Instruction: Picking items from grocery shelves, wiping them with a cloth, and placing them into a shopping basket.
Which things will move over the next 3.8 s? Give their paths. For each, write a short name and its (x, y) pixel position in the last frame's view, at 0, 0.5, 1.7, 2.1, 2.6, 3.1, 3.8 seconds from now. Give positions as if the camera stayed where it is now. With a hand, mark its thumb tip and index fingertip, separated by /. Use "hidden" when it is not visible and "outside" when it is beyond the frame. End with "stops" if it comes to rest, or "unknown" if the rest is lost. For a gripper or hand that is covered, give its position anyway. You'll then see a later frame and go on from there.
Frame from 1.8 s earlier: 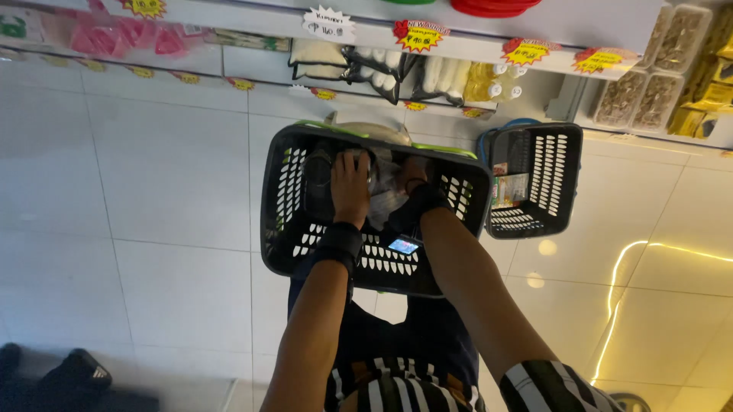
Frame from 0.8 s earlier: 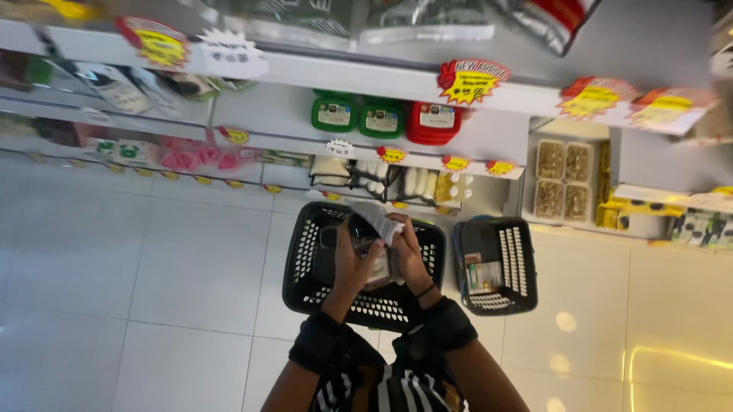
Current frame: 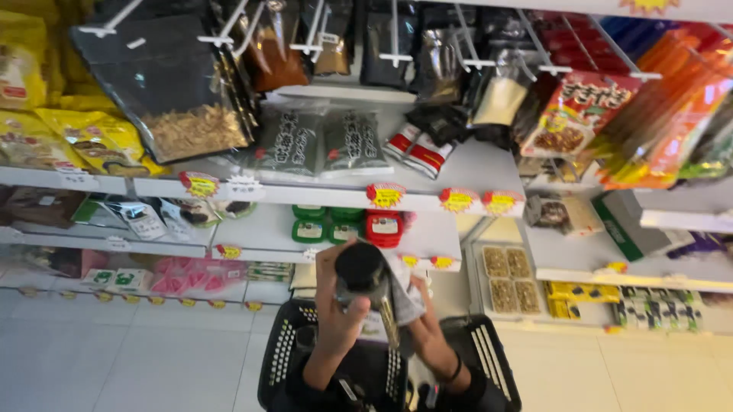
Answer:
clear spice jar with black lid: (366, 292) (401, 312) (379, 300) (398, 295) (401, 335) (406, 320) (397, 310)
grey striped cloth: (402, 288) (418, 276) (419, 264) (422, 236) (420, 274) (418, 244) (421, 251)
left hand: (364, 295)/(350, 242) (425, 326)/(371, 250) (384, 332)/(346, 260) (370, 296)/(368, 254) (399, 315)/(399, 272) (412, 329)/(400, 277) (393, 306)/(383, 270)
right hand: (404, 309)/(400, 278) (431, 309)/(442, 248) (400, 284)/(410, 240) (437, 260)/(430, 230) (419, 305)/(409, 256) (415, 255)/(415, 246) (415, 257)/(427, 257)

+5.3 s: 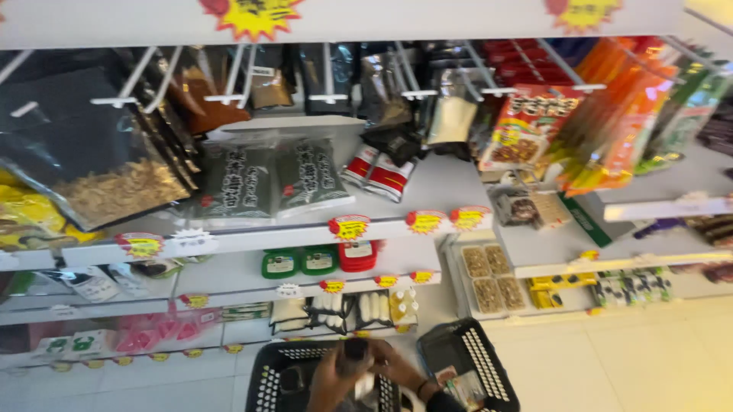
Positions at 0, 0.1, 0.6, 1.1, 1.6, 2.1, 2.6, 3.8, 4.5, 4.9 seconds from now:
clear spice jar with black lid: (356, 364) (371, 326) (444, 161) (445, 154) (445, 153) (461, 160) (451, 159) hidden hidden hidden
clear spice jar with black lid: (291, 382) (291, 382) (291, 382) (291, 382) (291, 382) (291, 382) (291, 382) (291, 382) (303, 352) (311, 350)
grey striped cloth: hidden (345, 377) (345, 377) (345, 377) (345, 377) (345, 377) (345, 377) (345, 377) (329, 352) (337, 361)
left hand: (363, 370)/(343, 341) (377, 340)/(361, 306) (447, 179)/(423, 142) (447, 169)/(429, 140) (440, 167)/(423, 139) (441, 211)/(428, 184) (449, 189)/(435, 163) (342, 386)/(333, 384) (321, 363)/(292, 359) (331, 369)/(306, 358)
right hand: (368, 368)/(364, 339) (384, 341)/(384, 308) (456, 176)/(464, 151) (451, 166)/(462, 151) (450, 172)/(467, 150) (459, 188)/(482, 164) (454, 186)/(470, 161) (356, 388)/(361, 377) (344, 386)/(353, 363) (342, 386)/(346, 379)

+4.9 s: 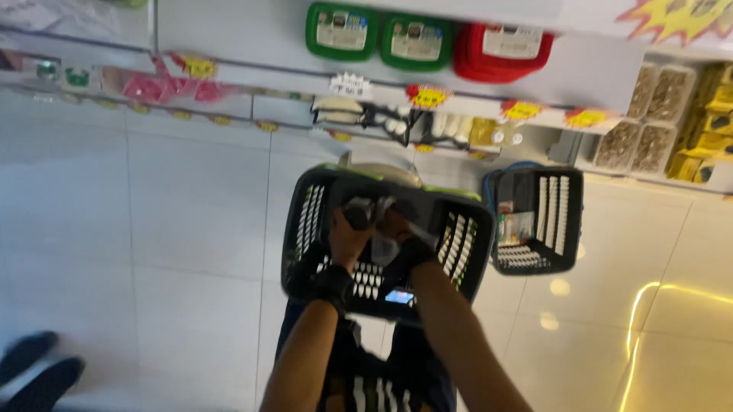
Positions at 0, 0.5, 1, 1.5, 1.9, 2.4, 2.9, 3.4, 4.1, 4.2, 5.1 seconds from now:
clear spice jar with black lid: (357, 215) (378, 235) (430, 298) (488, 366) outside (546, 348) outside outside (547, 326) (567, 315) (654, 327)
grey striped cloth: (387, 232) (415, 257) hidden hidden hidden hidden hidden hidden outside hidden hidden
left hand: (374, 227)/(345, 205) (379, 229)/(354, 193) (429, 309)/(411, 227) outside/(525, 326) outside/(553, 354) outside/(616, 386) outside/(600, 382) outside outside outside/(624, 339) outside
right hand: (375, 222)/(380, 215) (409, 241)/(403, 226) (454, 286)/(460, 252) (534, 320)/(565, 274) outside (582, 328)/(590, 288) outside outside (543, 310)/(568, 266) (553, 335)/(588, 280) (696, 318)/(703, 271)

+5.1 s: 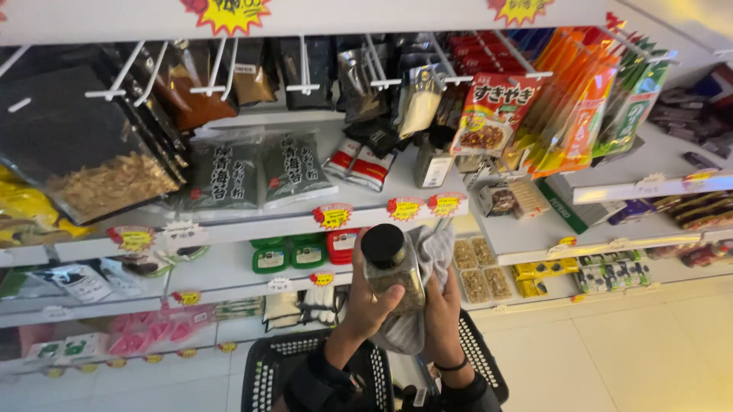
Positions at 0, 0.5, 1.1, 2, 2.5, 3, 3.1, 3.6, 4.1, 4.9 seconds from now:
clear spice jar with black lid: (392, 270) (417, 257) (390, 251) (395, 210) (406, 156) (406, 149) (405, 148) (408, 147) (401, 145) (401, 139)
grey striped cloth: (424, 280) (441, 278) (436, 273) (426, 232) (423, 172) (420, 172) (418, 173) (402, 204) (419, 195) (438, 166)
left hand: (399, 287)/(368, 231) (411, 282)/(389, 238) (416, 278)/(362, 232) (396, 238)/(371, 199) (399, 176)/(387, 143) (405, 174)/(388, 143) (407, 174)/(387, 143) (407, 167)/(386, 138) (405, 168)/(379, 138) (404, 170)/(381, 134)
right hand: (428, 273)/(425, 256) (414, 295)/(425, 264) (423, 289)/(429, 259) (419, 244)/(423, 224) (424, 189)/(429, 165) (423, 191)/(438, 164) (422, 192)/(435, 167) (407, 213)/(415, 195) (431, 211)/(443, 188) (442, 166)/(439, 160)

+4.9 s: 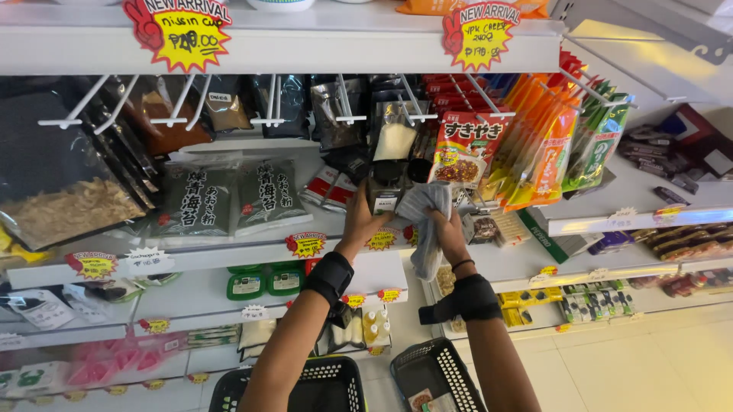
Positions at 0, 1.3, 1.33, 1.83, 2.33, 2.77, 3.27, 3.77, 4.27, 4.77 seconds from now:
grey striped cloth: (426, 217) (420, 223) (420, 223) (419, 228) (399, 300) outside outside outside stops
bunch of small black packets: (347, 161) (347, 161) (347, 161) (347, 161) (347, 161) (347, 161) (347, 161) (347, 161) (347, 161) (360, 153)
left hand: (392, 215)/(367, 176) (388, 226)/(364, 186) (388, 226)/(364, 186) (386, 223)/(360, 187) (383, 321)/(375, 294) outside outside (345, 252)/(346, 240) (359, 200)/(363, 176) (364, 183)/(365, 164)
right hand: (431, 211)/(428, 204) (423, 216)/(425, 206) (423, 216)/(425, 207) (424, 224)/(424, 217) (411, 304)/(414, 282) outside/(324, 409) outside/(352, 410) (445, 250)/(443, 239) (435, 200)/(434, 194) (420, 188)/(421, 174)

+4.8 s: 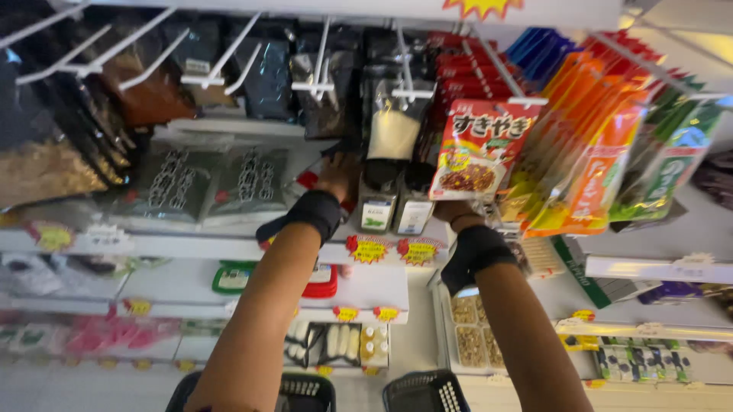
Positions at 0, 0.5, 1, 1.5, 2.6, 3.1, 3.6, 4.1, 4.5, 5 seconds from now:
bunch of small black packets: (341, 152) (336, 155) (330, 170) (327, 167) (305, 215) (278, 249) outside outside outside hidden
flat black packet: hidden hidden hidden hidden (474, 248) (464, 259) outside outside outside hidden
red and white sachets: (309, 181) (309, 181) (309, 181) (309, 181) (309, 181) (309, 181) (309, 181) (309, 181) (309, 181) (322, 204)
left hand: (359, 185)/(364, 164) (364, 184)/(366, 165) (362, 193)/(364, 175) (355, 183)/(366, 172) (324, 217)/(323, 195) (292, 268)/(296, 242) outside/(273, 410) outside (290, 261)/(287, 244) (322, 216)/(313, 188)
right hand: (430, 197)/(435, 181) (426, 192)/(433, 175) (425, 186)/(432, 165) (427, 195)/(433, 177) (475, 242)/(481, 238) (481, 265)/(483, 273) outside outside/(313, 410) (305, 269)/(312, 246) (311, 240)/(319, 227)

